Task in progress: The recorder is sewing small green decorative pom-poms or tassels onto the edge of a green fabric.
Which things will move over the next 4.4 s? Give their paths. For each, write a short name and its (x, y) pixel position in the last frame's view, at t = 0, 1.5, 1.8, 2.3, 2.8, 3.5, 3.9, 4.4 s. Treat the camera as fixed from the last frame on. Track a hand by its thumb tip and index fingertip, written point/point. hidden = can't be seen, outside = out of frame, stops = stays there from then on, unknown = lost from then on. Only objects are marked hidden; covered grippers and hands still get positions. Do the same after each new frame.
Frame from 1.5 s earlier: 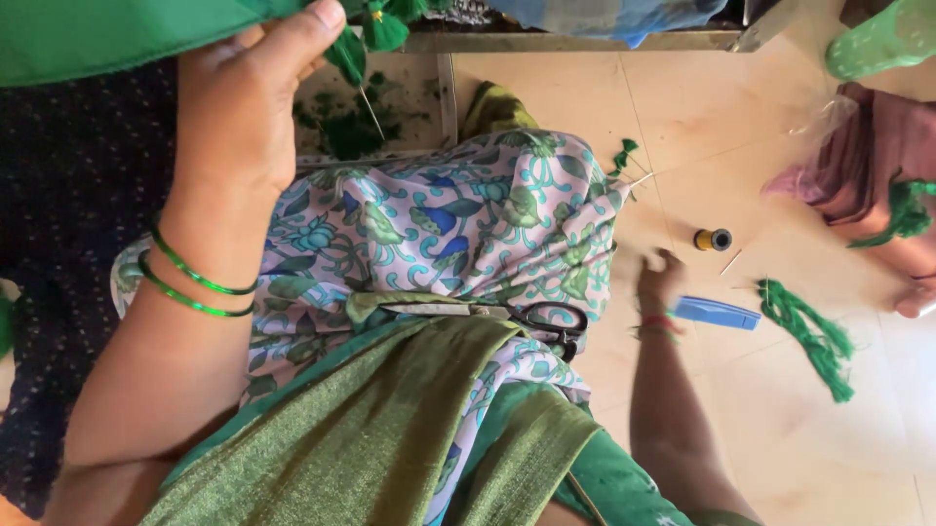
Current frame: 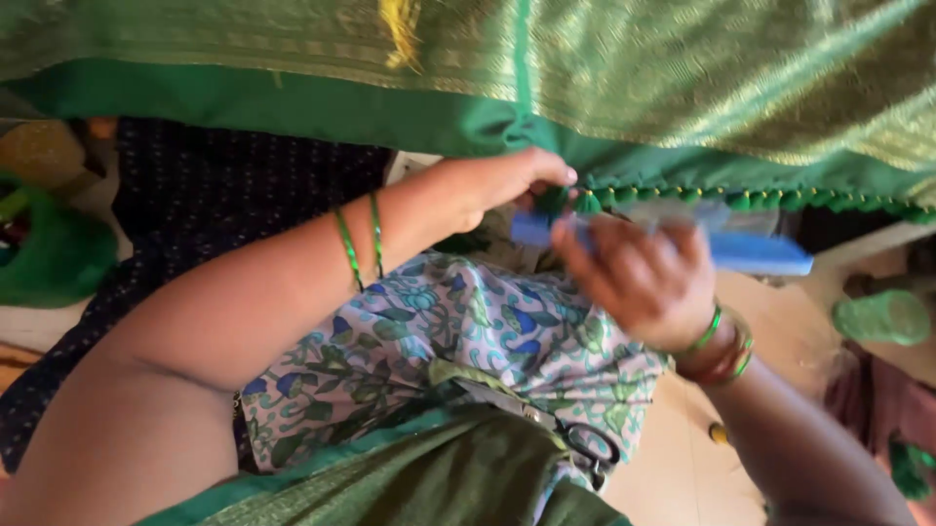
blue plastic comb: (665, 241) (556, 344) stops
green saree with gold border: (512, 95) (505, 73) (510, 71) (545, 73) (546, 71) (536, 61) (534, 66) (530, 71)
green tassel with needle: (553, 200) (557, 199) (567, 205) (583, 214) (582, 209) (580, 202) hidden hidden
left hand: (571, 172)/(570, 195) (550, 212)/(551, 202) (569, 193)/(570, 188) (594, 184)/(592, 177) (579, 188)/(591, 174) (590, 185)/(595, 172) (592, 180)/(597, 181) (585, 183)/(591, 186)
right hand: (587, 254)/(561, 234) (582, 188)/(569, 197) (575, 205)/(561, 197) (640, 174)/(650, 183) (497, 22)/outside (589, 94)/(576, 98) (606, 56)/(604, 43) (576, 78)/(552, 73)

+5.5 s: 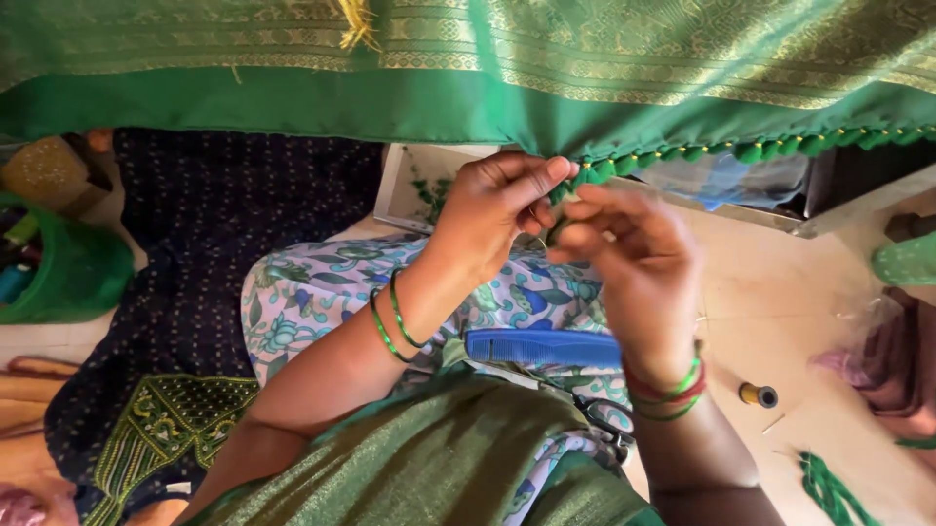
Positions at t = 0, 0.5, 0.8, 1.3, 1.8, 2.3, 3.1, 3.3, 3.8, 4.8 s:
green saree with gold border: (483, 58) (489, 63) (500, 57) (496, 35) (493, 23) (498, 45) (505, 41) (506, 39) (516, 31) (489, 47)
green tassel with needle: (559, 197) (566, 194) (553, 193) (531, 187) (546, 173) (561, 158) (550, 163) (548, 164) hidden hidden
strand of gold thread: (544, 238) (550, 226) (552, 233) (557, 208) (562, 184) (566, 161) (552, 161) (550, 160) hidden hidden
left hand: (555, 168)/(566, 176) (563, 168)/(573, 176) (573, 167)/(567, 179) (550, 171)/(554, 172) (550, 160)/(544, 142) (541, 165)/(546, 162) (540, 165)/(537, 164) (534, 167)/(541, 164) (538, 162)/(542, 152) (538, 152)/(526, 160)
right hand: (588, 228)/(597, 200) (549, 237)/(578, 203) (588, 239)/(583, 226) (555, 140)/(547, 129) (548, 118)/(547, 113) (592, 172)/(584, 167) (546, 150)/(558, 128) (582, 173)/(580, 159) (549, 130)/(547, 123) (555, 154)/(549, 153)

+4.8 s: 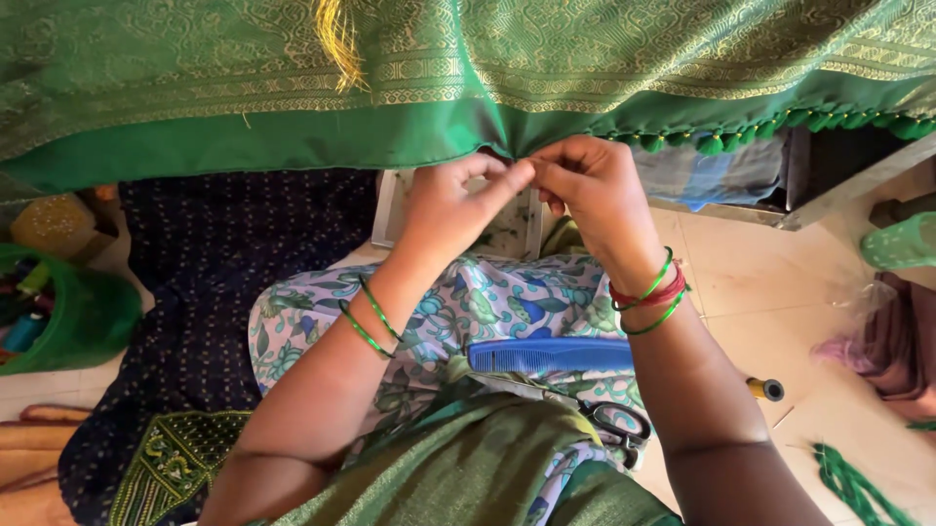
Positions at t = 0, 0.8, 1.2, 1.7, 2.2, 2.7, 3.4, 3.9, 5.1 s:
green saree with gold border: (461, 73) (454, 75) (451, 78) (446, 80) (436, 82) (435, 83) (438, 88) (445, 92) (443, 95)
strand of gold thread: hidden hidden hidden hidden (528, 194) (523, 192) (517, 190) (514, 167) (521, 184)
left hand: (516, 167)/(506, 175) (468, 153)/(490, 153) (487, 165)/(491, 155) (508, 186)/(501, 186) (515, 195)/(512, 186) (503, 192)/(501, 187) (508, 204)/(505, 202) (523, 215)/(516, 206) (492, 199)/(526, 156)
right hand: (532, 167)/(527, 167) (526, 171)/(524, 170) (522, 175)/(528, 176) (521, 176)/(528, 171) (547, 212)/(537, 199) (523, 194)/(507, 173) (535, 203)/(532, 185) (540, 181)/(547, 177) (535, 192)/(537, 185)

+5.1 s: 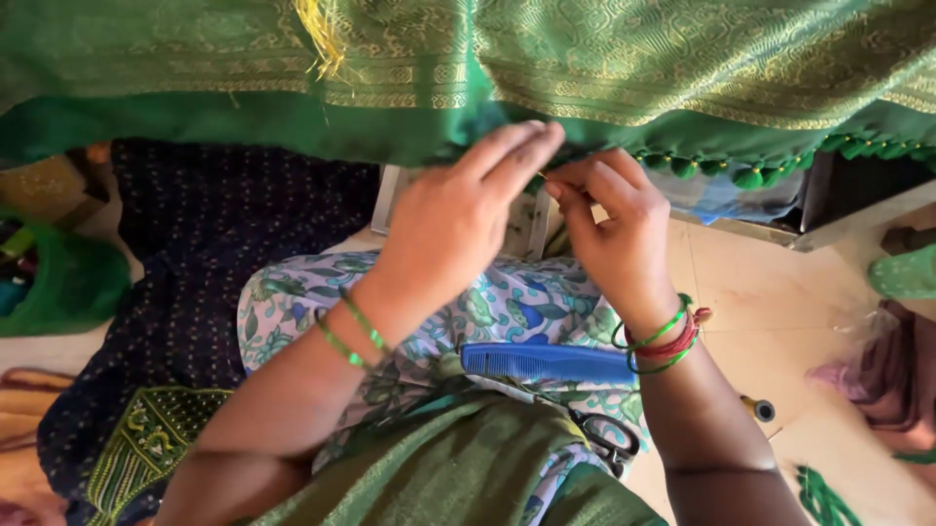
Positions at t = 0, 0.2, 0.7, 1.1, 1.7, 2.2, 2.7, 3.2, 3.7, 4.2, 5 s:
black-handled scissors: (567, 416) (567, 416) (567, 416) (567, 416) (567, 416) (567, 416) (567, 416) (567, 416) (567, 416) (567, 416) (644, 460)
green saree with gold border: (468, 76) (467, 76) (447, 81) (445, 76) (453, 82) (440, 81) (468, 81) (476, 81) (472, 86) (537, 163) (486, 121)
green tassel with needle: hidden (528, 193) (528, 193) (528, 193) (528, 193) (528, 193) (528, 193) (528, 193) (528, 193) (533, 192) (505, 165)
strand of gold thread: (543, 175) (535, 173) (520, 169) (515, 170) (516, 163) (517, 158) (542, 185) (550, 182) (522, 176) (518, 168) (502, 146)
left hand: (514, 189)/(553, 146) (500, 184)/(523, 158) (506, 166)/(494, 167) (496, 155)/(484, 162) (531, 185)/(525, 180) (516, 179)/(510, 175) (520, 184)/(523, 182) (524, 182)/(518, 172) (496, 182)/(495, 179) (511, 201)/(510, 197) (501, 144)/(494, 146)
right hand: (557, 184)/(559, 178) (564, 180)/(559, 174) (553, 176)/(542, 169) (552, 181)/(539, 174) (553, 173)/(549, 164) (539, 184)/(523, 160) (559, 194)/(551, 175) (575, 183)/(585, 181) (555, 196)/(562, 195) (558, 270)/(552, 262) (640, 479)/(636, 462)

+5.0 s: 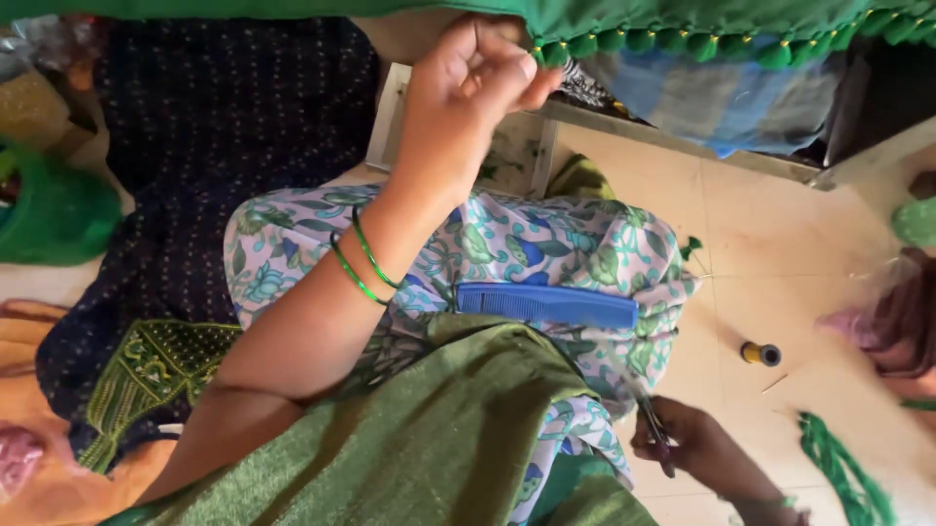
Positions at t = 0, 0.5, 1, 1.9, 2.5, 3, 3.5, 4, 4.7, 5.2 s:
black-handled scissors: (651, 421) (616, 227) (636, 204) (681, 133) (662, 130) (647, 325) (552, 348) stops
green saree with gold border: (512, 12) outside outside outside outside outside outside outside outside (527, 8)
green tassel with needle: (533, 64) (515, 38) (522, 42) (523, 57) (521, 86) (463, 153) (507, 143) (707, 58) (709, 32) (780, 289)
strand of gold thread: (523, 70) (512, 49) (506, 55) hidden hidden hidden hidden hidden hidden hidden
left hand: (522, 67)/(513, 70) (482, 65)/(475, 74) (479, 68)/(474, 77) (528, 76)/(542, 80) (531, 87)/(541, 91) (468, 159)/(476, 161) (493, 128)/(510, 134) outside (297, 7)/(315, 18) (395, 124)/(403, 126)
right hand: (644, 439)/(641, 422) (654, 297)/(644, 298) (653, 276)/(663, 278) (694, 220)/(767, 182) (696, 195)/(745, 170) (665, 330)/(663, 316) (519, 202)/(514, 175) (620, 115)/(615, 112) (634, 80)/(627, 75) (750, 321)/(747, 318)

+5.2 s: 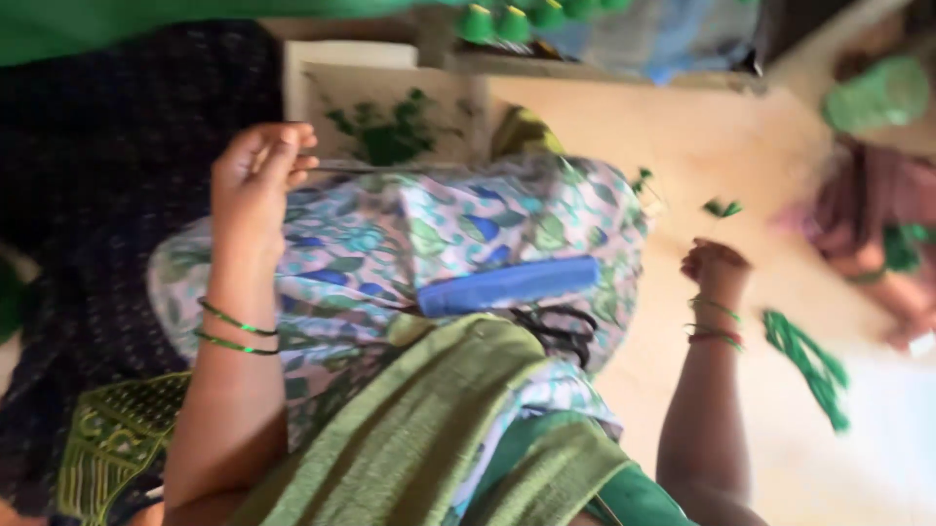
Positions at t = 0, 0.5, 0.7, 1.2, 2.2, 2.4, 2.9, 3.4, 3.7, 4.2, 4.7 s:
green tassel with needle: (721, 209) (681, 253) (699, 189) (532, 246) stops
green tassel with needle: hidden hidden hidden (650, 203) (500, 174) (462, 177) (440, 184) (499, 173) (496, 175) (488, 188) (498, 211)
thin metal crochet hook: (344, 167) (406, 175) (425, 168) (422, 153) (357, 157) (352, 168) (322, 184) hidden hidden hidden hidden
left hand: (292, 134)/(303, 133) (365, 156)/(372, 156) (374, 154)/(381, 153) (376, 159)/(380, 155) (472, 177)/(469, 163) (459, 198)/(453, 184) (448, 204)/(442, 195) (401, 189)/(394, 195) (454, 145)/(472, 135) (473, 199)/(473, 179) (472, 224)/(476, 208)
right hand: (701, 246)/(697, 243) (668, 278)/(665, 280) (683, 242)/(676, 239) (681, 181)/(681, 181) (545, 176)/(541, 164) (478, 183)/(474, 170) (458, 158)/(454, 148) (554, 132)/(557, 130) (548, 114)/(551, 110) (508, 142)/(510, 129) (503, 166)/(503, 158)

